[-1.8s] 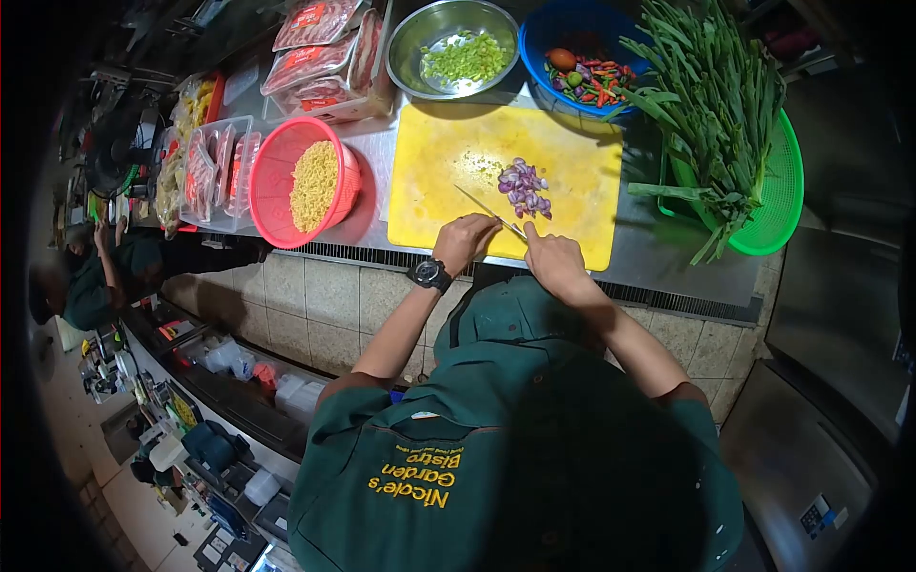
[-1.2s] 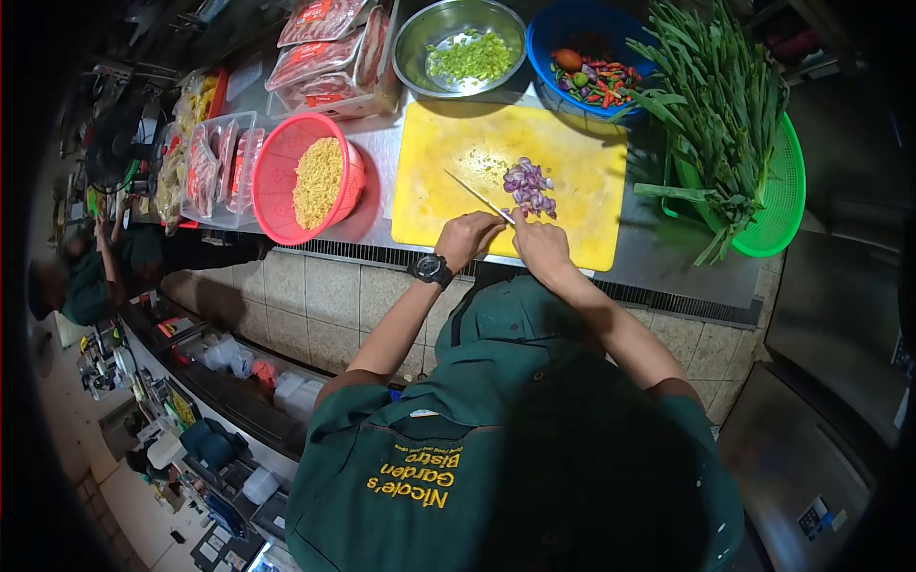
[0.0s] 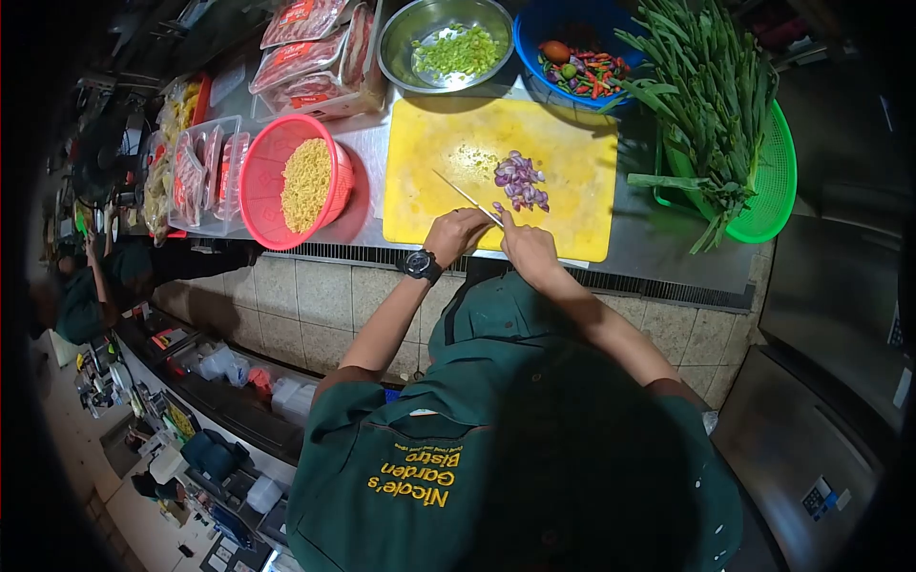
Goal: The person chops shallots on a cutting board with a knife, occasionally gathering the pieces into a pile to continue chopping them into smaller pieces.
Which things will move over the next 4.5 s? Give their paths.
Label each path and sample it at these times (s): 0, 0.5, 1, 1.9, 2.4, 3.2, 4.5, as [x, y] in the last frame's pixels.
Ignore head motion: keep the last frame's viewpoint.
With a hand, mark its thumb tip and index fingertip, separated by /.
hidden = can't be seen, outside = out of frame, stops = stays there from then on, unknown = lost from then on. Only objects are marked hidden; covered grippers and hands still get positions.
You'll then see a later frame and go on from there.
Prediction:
kitchen knife: [481, 207] [499, 189] [568, 199] [546, 208] [561, 204] [537, 189] [525, 176]
left hand: [489, 227]/[487, 222] [496, 220]/[494, 214] [552, 206]/[534, 158] [532, 198]/[513, 160] [526, 201]/[534, 189] [528, 194]/[528, 186] [530, 191]/[526, 186]
right hand: [511, 238]/[506, 213] [525, 222]/[532, 206] [570, 238]/[582, 229] [560, 246]/[569, 234] [572, 242]/[582, 229] [554, 228]/[560, 211] [542, 215]/[548, 201]

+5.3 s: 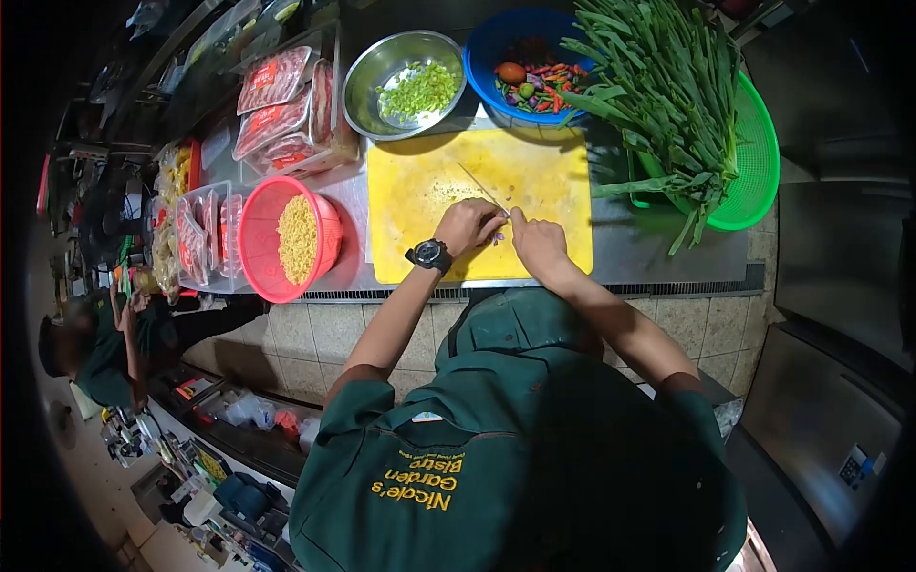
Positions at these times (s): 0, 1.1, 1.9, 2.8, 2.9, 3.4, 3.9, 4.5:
kitchen knife: [498, 204] [496, 209] [493, 206] [492, 213] [493, 218] [489, 219] [487, 220] [480, 217]
left hand: [503, 221]/[497, 219] [499, 222]/[494, 220] [497, 226]/[494, 221] [491, 235]/[493, 228] [490, 230]/[490, 223] [485, 234]/[483, 225] [485, 234]/[483, 228] [484, 239]/[477, 232]
right hand: [520, 230]/[520, 221] [519, 237]/[519, 228] [517, 235]/[515, 224] [515, 246]/[512, 224] [516, 249]/[515, 232] [512, 253]/[510, 238] [513, 248]/[510, 235] [505, 247]/[503, 235]

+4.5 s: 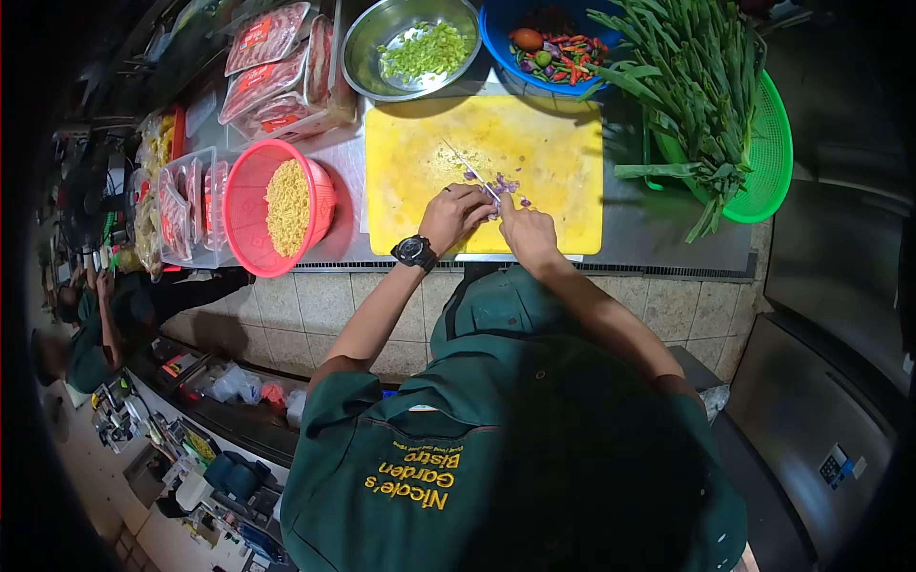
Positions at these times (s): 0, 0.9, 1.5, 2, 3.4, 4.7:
left hand: [492, 211]/[484, 203] [484, 209]/[485, 201] [482, 207]/[479, 201] [469, 215]/[478, 206] [472, 214]/[475, 203] [477, 216]/[474, 213]

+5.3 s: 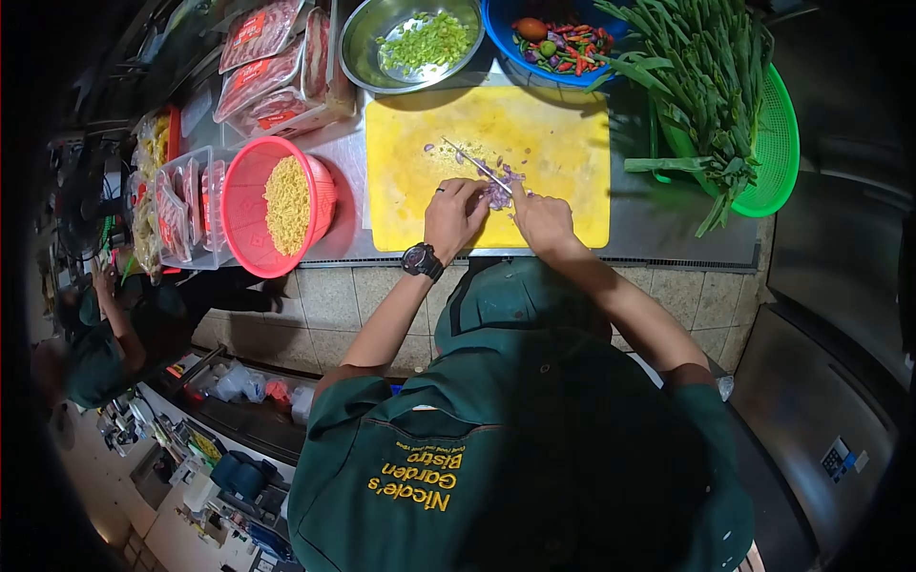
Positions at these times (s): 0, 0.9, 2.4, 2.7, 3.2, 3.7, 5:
kitchen knife: [494, 177] [493, 171] [486, 189] [491, 188] [479, 191] [472, 187] [491, 176]
right hand: [515, 210]/[520, 191] [529, 201]/[521, 179] [511, 227]/[508, 206] [513, 226]/[509, 206] [511, 221]/[507, 204] [500, 217]/[494, 190] [521, 210]/[523, 178]

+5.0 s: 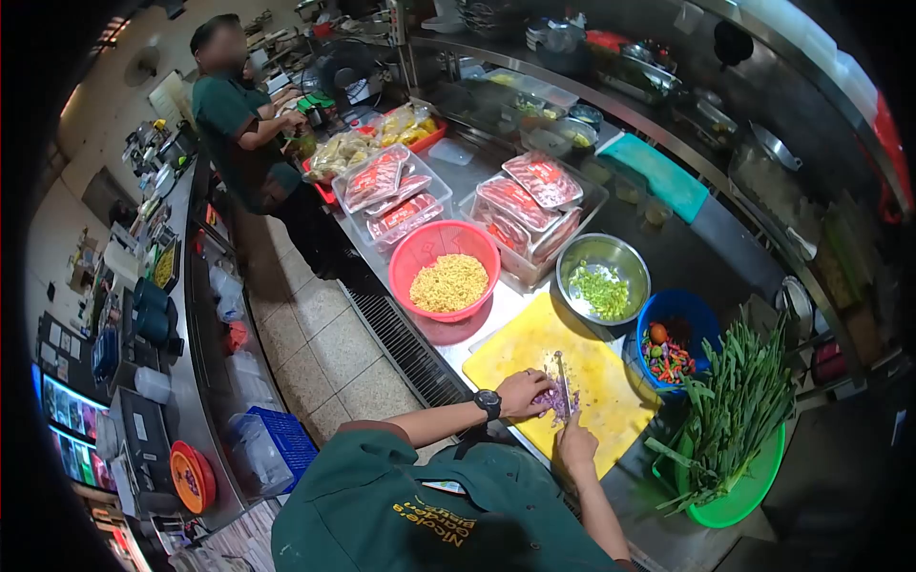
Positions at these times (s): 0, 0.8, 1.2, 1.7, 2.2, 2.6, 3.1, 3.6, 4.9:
kitchen knife: [564, 396] [562, 404] [559, 397] [554, 398] [553, 388] [549, 388] [542, 393] [551, 394] [545, 388]
left hand: [548, 408]/[553, 386] [548, 408]/[554, 398] [545, 400]/[543, 399] [536, 402]/[540, 398] [537, 402]/[539, 399] [538, 403]/[539, 398] [529, 397]/[535, 389] [527, 398]/[533, 392] [536, 394]/[536, 388]
right hand: [561, 429]/[579, 413] [559, 437]/[573, 428] [554, 429]/[569, 421] [537, 430]/[557, 422] [540, 414]/[552, 407] stops

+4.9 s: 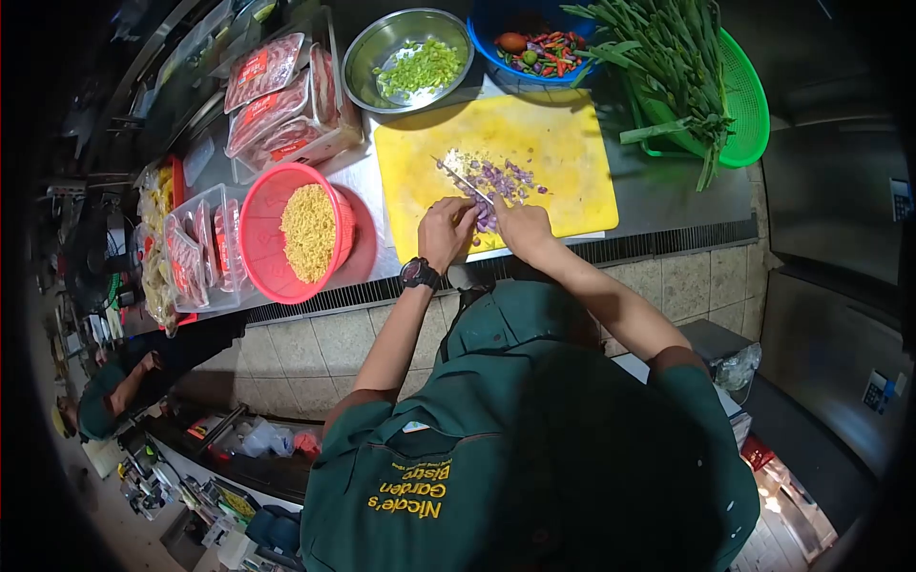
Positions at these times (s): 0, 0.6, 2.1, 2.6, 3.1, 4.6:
kitchen knife: [478, 193] [480, 207] [492, 186] [503, 179] [489, 183] [478, 203]
left hand: [477, 210]/[470, 204] [477, 225]/[477, 216] [502, 221]/[491, 209] [500, 194]/[495, 192] [495, 203]/[495, 199] [483, 220]/[474, 212]
right hand: [505, 219]/[502, 204] [513, 234]/[507, 213] [517, 215]/[518, 194] [533, 209]/[530, 186] [518, 212]/[514, 189] [511, 225]/[507, 214]

